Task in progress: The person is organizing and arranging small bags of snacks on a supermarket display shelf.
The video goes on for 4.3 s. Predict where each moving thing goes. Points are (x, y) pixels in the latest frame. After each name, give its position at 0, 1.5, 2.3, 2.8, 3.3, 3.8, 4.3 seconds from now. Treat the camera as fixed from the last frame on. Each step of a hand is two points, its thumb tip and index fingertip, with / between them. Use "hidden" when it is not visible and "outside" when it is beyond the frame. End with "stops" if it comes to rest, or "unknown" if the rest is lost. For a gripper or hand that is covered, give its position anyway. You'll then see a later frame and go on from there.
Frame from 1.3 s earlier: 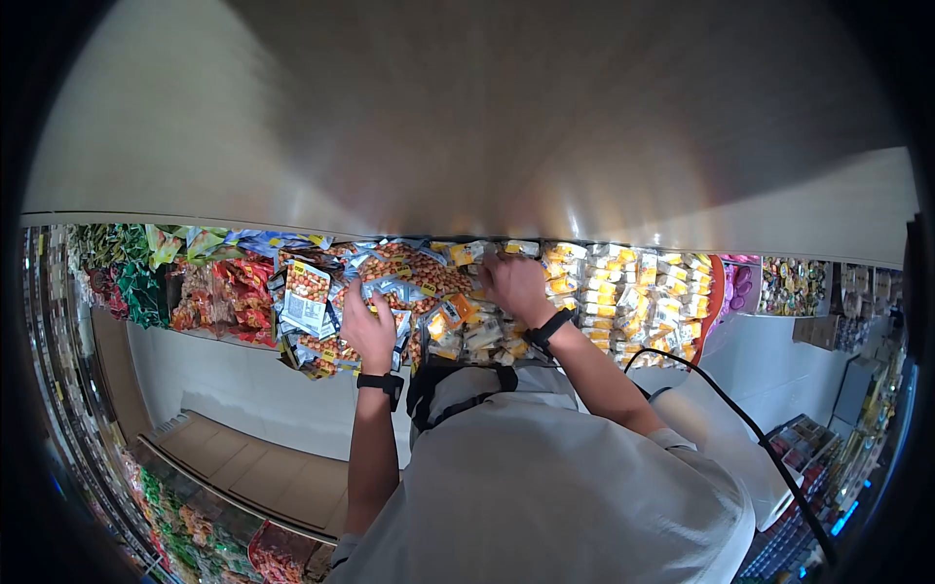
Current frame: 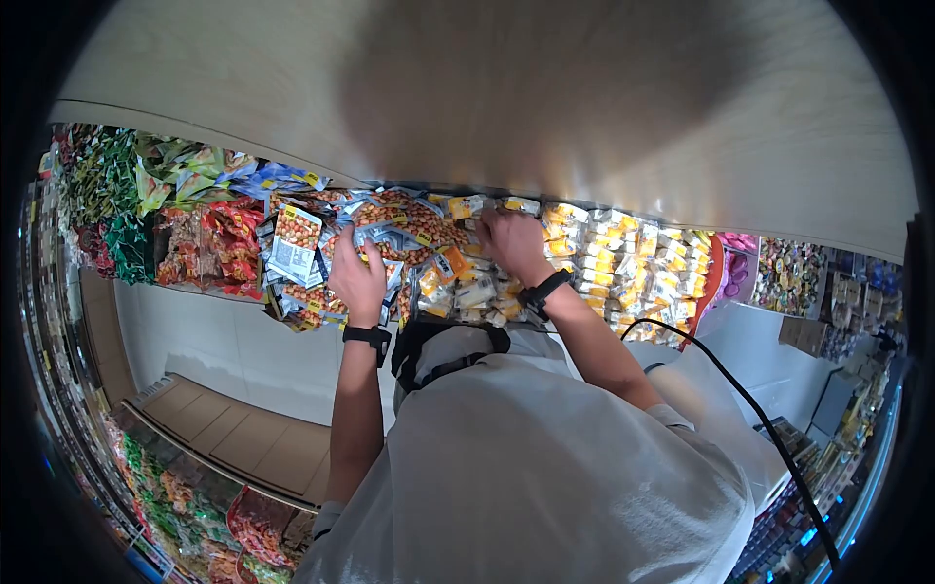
right hand: (480, 223)/(492, 225) (449, 248)/(460, 234) (457, 242)/(467, 236) stops

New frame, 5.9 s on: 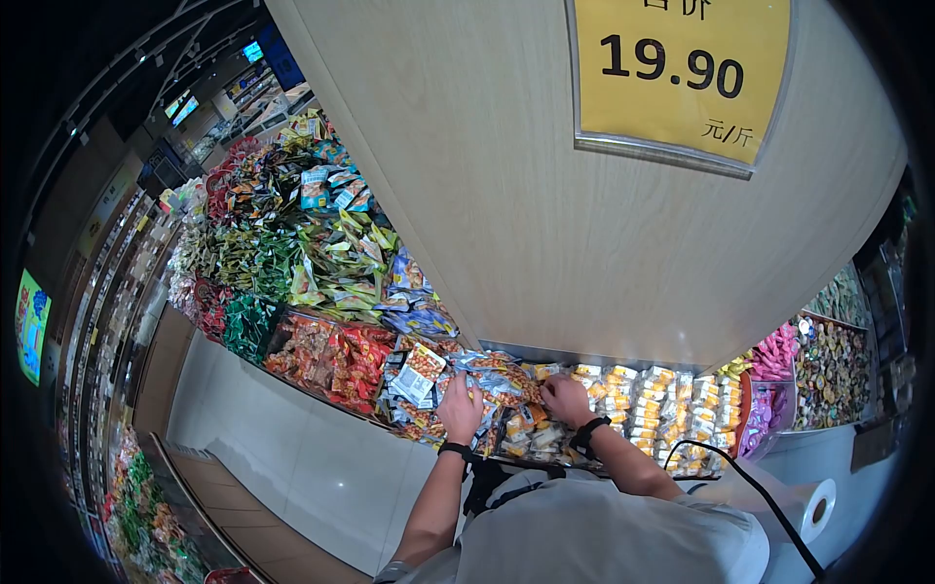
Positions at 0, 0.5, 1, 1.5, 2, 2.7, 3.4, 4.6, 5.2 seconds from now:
light blue peanut snack bag: hidden hidden hidden hidden hidden (515, 390) (540, 370) (546, 372) (554, 409)
right hand: (542, 389)/(548, 389) (542, 388)/(548, 388) (542, 389)/(548, 389) (542, 388)/(548, 390) (542, 389)/(548, 389) (531, 409)/(537, 387) (557, 377)/(558, 382) (562, 376)/(564, 382) (559, 386)/(558, 393)

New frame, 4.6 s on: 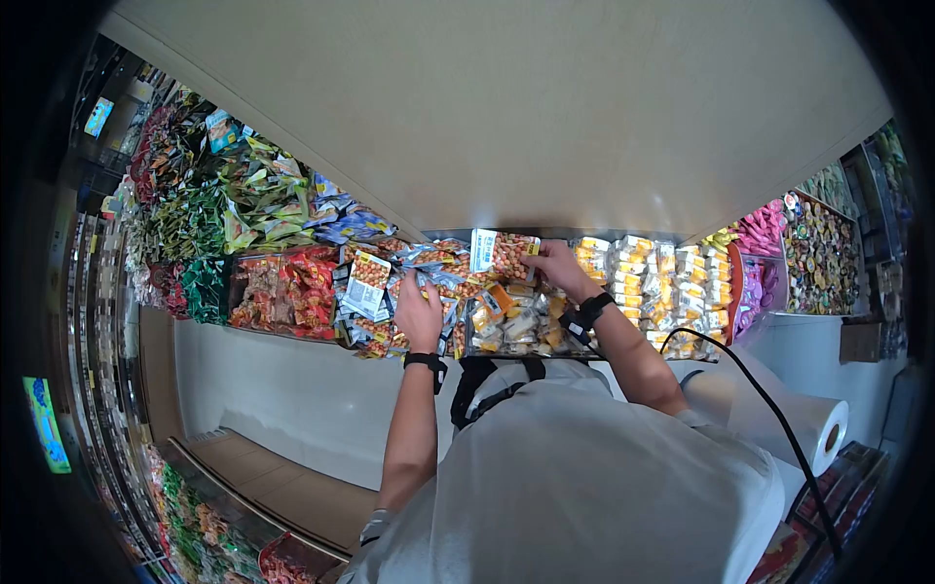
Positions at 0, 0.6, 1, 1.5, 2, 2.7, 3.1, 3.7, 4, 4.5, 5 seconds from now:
light blue peanut snack bag: (504, 254) (520, 296) (515, 294) (481, 283) (460, 293) (462, 299) (452, 298) (442, 301) (441, 296) (442, 282) (437, 274)
left hand: (427, 283)/(412, 270) (428, 283)/(413, 270) (428, 281)/(412, 269) (449, 279)/(432, 263) (477, 299)/(478, 293) (457, 292)/(468, 290) (441, 295)/(449, 291) (467, 345)/(467, 313) (455, 332)/(460, 314) (461, 310)/(463, 303) (458, 299)/(457, 307)
right hand: (522, 256)/(526, 263) (522, 269)/(522, 277) (522, 270)/(519, 270) (487, 264)/(482, 261) (472, 257)/(462, 247) (472, 301)/(474, 306) (468, 308)/(472, 312) (463, 327)/(472, 320) (463, 328)/(481, 321) (476, 296)/(470, 253) (470, 318)/(465, 255)

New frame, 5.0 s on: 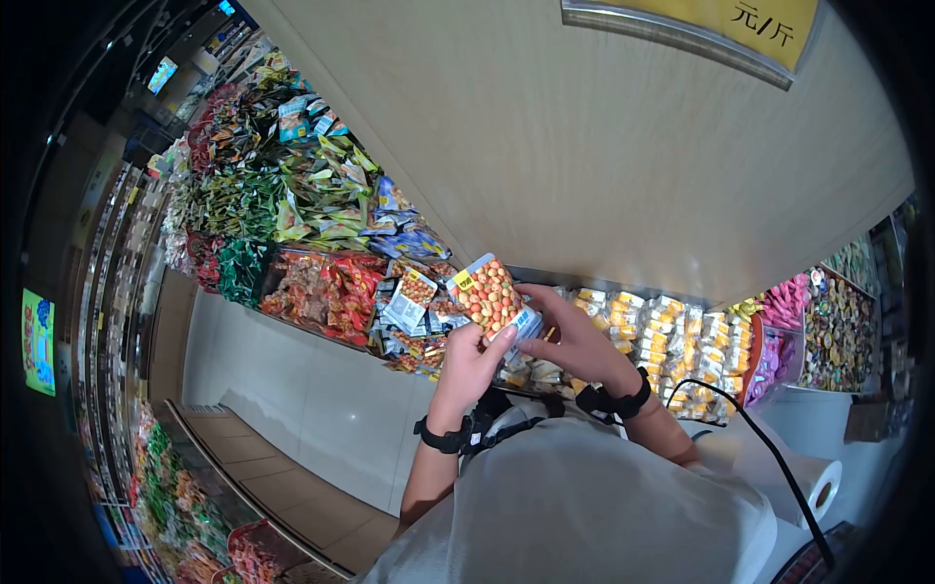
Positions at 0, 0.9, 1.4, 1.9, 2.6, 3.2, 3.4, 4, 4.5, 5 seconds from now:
light blue peanut snack bag: (492, 302) (512, 314) (514, 320) (514, 320) (499, 330) (486, 324) (470, 318) (443, 316) (442, 306) (432, 288)
left hand: (507, 328)/(503, 336) (497, 336)/(496, 343) (499, 341)/(488, 357) (494, 335)/(479, 357) (470, 339)/(487, 335) (464, 344)/(475, 332) (450, 327)/(450, 347) (426, 328)/(424, 347) (424, 310)/(425, 316) (414, 294)/(415, 299)
right hand: (517, 346)/(521, 289) (527, 328)/(516, 335) (519, 336)/(512, 339) (516, 339)/(509, 337) (514, 364)/(503, 350) (527, 320)/(517, 342) (517, 325)/(516, 346) (491, 338)/(494, 340) (438, 308)/(447, 311) (404, 293)/(411, 296)

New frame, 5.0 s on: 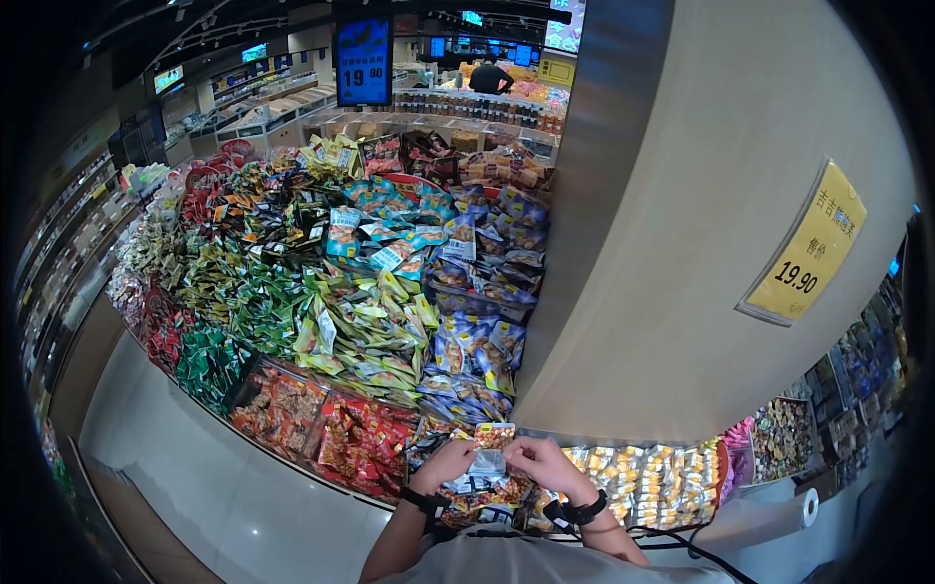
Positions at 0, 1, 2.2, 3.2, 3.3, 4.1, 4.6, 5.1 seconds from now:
light blue peanut snack bag: (491, 450) (473, 451) (475, 463) stops
purple cashew snack bag: hidden hidden hidden hidden (481, 403) (476, 422) (472, 451) (482, 442)
left hand: (476, 454)/(471, 458) (440, 454)/(449, 446) (433, 456)/(442, 451) (464, 416)/(467, 396) (477, 413)/(483, 392) (457, 412)/(457, 410) (459, 431)/(458, 434) (452, 413)/(472, 422)
right hand: (507, 457)/(506, 459) (506, 464)/(512, 464) (520, 483)/(518, 484) (508, 469)/(507, 470) (510, 470)/(509, 472) (496, 465)/(514, 444) (474, 468)/(489, 449) (483, 463)/(482, 457)

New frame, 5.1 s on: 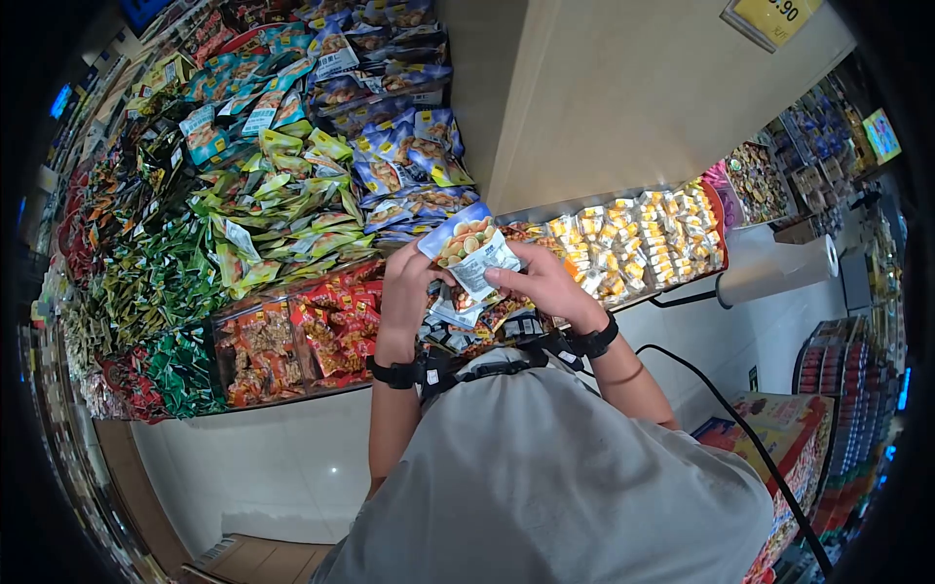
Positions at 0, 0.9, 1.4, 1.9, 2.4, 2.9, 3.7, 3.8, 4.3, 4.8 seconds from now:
purple cashew snack bag: (470, 251) (472, 259) (476, 259) (479, 261) (434, 223) (401, 176) stops
left hand: (418, 234)/(447, 233) (474, 272)/(479, 258) (470, 264)/(482, 278) (497, 296)/(497, 282) (439, 236)/(444, 235) (387, 233)/(370, 220) (412, 282)/(414, 284) (408, 275)/(412, 283) (411, 276)/(409, 288) (408, 277)/(409, 290)
right hand: (488, 274)/(481, 268) (486, 278)/(481, 270) (476, 279)/(477, 254) (484, 260)/(479, 270) (523, 246)/(526, 266) (531, 250)/(534, 260) (538, 252)/(546, 274) (537, 250)/(548, 272) (510, 254)/(521, 264) (512, 253)/(517, 263)

